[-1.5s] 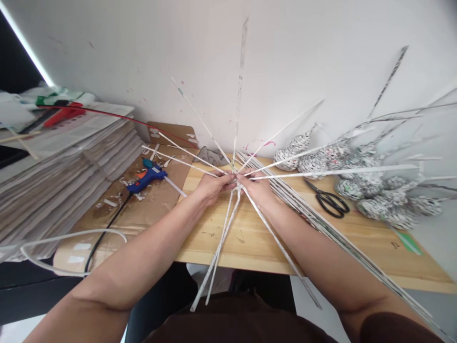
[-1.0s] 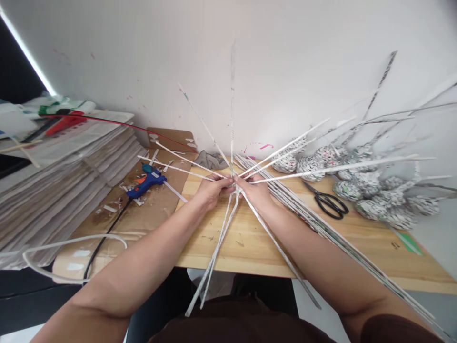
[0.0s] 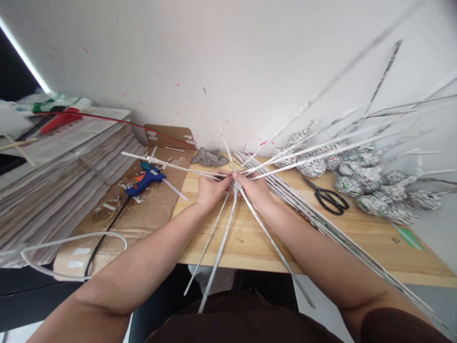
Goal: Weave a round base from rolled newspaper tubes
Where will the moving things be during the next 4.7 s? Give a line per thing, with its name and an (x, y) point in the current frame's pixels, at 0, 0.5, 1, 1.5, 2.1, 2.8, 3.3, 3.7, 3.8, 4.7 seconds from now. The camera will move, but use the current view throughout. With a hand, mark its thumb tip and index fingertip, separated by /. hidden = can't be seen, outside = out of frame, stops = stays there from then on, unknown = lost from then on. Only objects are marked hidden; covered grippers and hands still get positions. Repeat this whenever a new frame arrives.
woven newspaper base with spokes: (236, 183) (237, 183) (238, 183) (236, 181) (236, 183) (245, 181) (242, 189) (238, 186) stops
right hand: (233, 172)/(235, 176) (237, 176)/(236, 179) (236, 173)/(234, 173) (233, 174)/(235, 176) (235, 173)/(234, 175) (241, 173)/(243, 176) (239, 181)/(236, 183) (236, 180)/(238, 181) stops

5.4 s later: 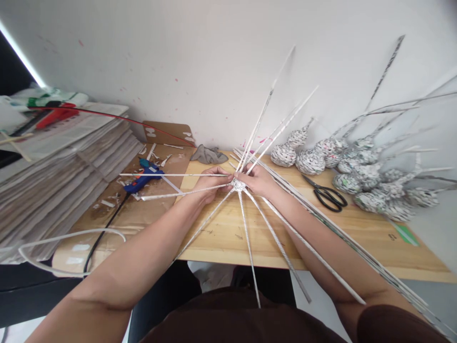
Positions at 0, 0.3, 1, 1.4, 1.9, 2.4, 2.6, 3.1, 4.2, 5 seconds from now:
woven newspaper base with spokes: (239, 184) (240, 186) (234, 176) stops
left hand: (237, 177)/(227, 177) (238, 179)/(230, 177) (228, 172)/(222, 171) (232, 173)/(226, 169) (234, 174)/(228, 173) (232, 174)/(233, 173) (235, 174)/(233, 171) stops

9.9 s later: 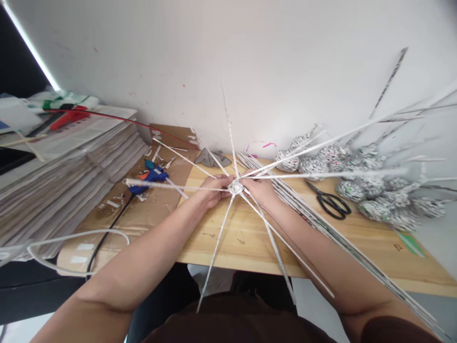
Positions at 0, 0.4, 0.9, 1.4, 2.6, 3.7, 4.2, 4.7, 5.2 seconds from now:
woven newspaper base with spokes: (236, 187) (235, 186) (235, 186) (237, 188) (233, 177) (244, 180) (241, 189) stops
left hand: (237, 178)/(234, 180) (238, 176)/(232, 180) (239, 176)/(234, 177) (239, 179)/(235, 180) (232, 171)/(227, 172) (240, 187)/(240, 176) (238, 183)/(237, 179) (239, 182)/(231, 180) (242, 184)/(235, 181)
right hand: (240, 180)/(239, 180) (236, 178)/(236, 180) (237, 175)/(237, 177) (237, 177)/(240, 179) (245, 167)/(244, 164) (242, 168)/(245, 173) (237, 177)/(239, 180) (236, 175)/(241, 179) (237, 179)/(242, 183)

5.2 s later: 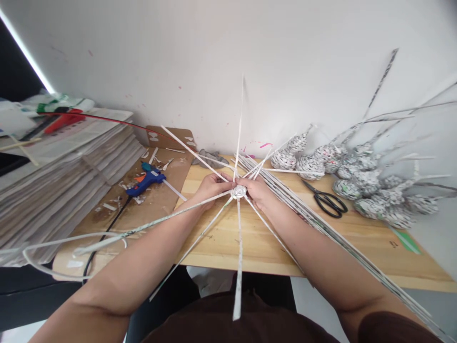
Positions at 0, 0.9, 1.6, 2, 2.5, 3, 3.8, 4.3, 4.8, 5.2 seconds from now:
woven newspaper base with spokes: (239, 191) (233, 201) (237, 193) stops
left hand: (239, 185)/(232, 182) (226, 170)/(222, 165) (238, 186)/(231, 182) (235, 186)/(230, 183) (234, 184)/(233, 182) (236, 183)/(232, 180) (237, 183)/(233, 177) (237, 182)/(232, 181) (236, 182)/(232, 181) (239, 184)/(234, 183)
right hand: (234, 180)/(239, 184) (228, 190)/(232, 194) (233, 181)/(236, 185) (235, 184)/(237, 185) (237, 183)/(238, 182) (235, 180)/(238, 182) (236, 180)/(242, 183) (234, 177)/(239, 180) (235, 178)/(235, 181) (234, 177)/(235, 173)

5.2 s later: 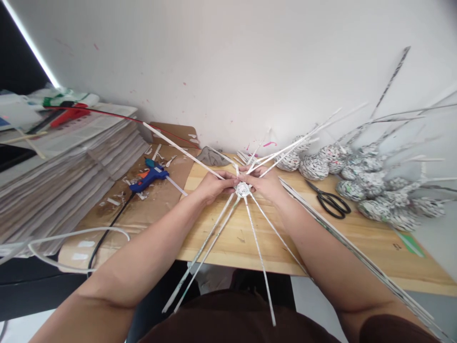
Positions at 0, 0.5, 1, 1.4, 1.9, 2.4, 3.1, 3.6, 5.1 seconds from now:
right hand: (238, 175)/(239, 171) (239, 171)/(243, 170) (237, 173)/(242, 175) (239, 177)/(243, 181) (242, 181)/(241, 179) (242, 182)/(241, 181) (241, 179)/(244, 181) (241, 183)/(240, 185) (235, 184)/(232, 179)

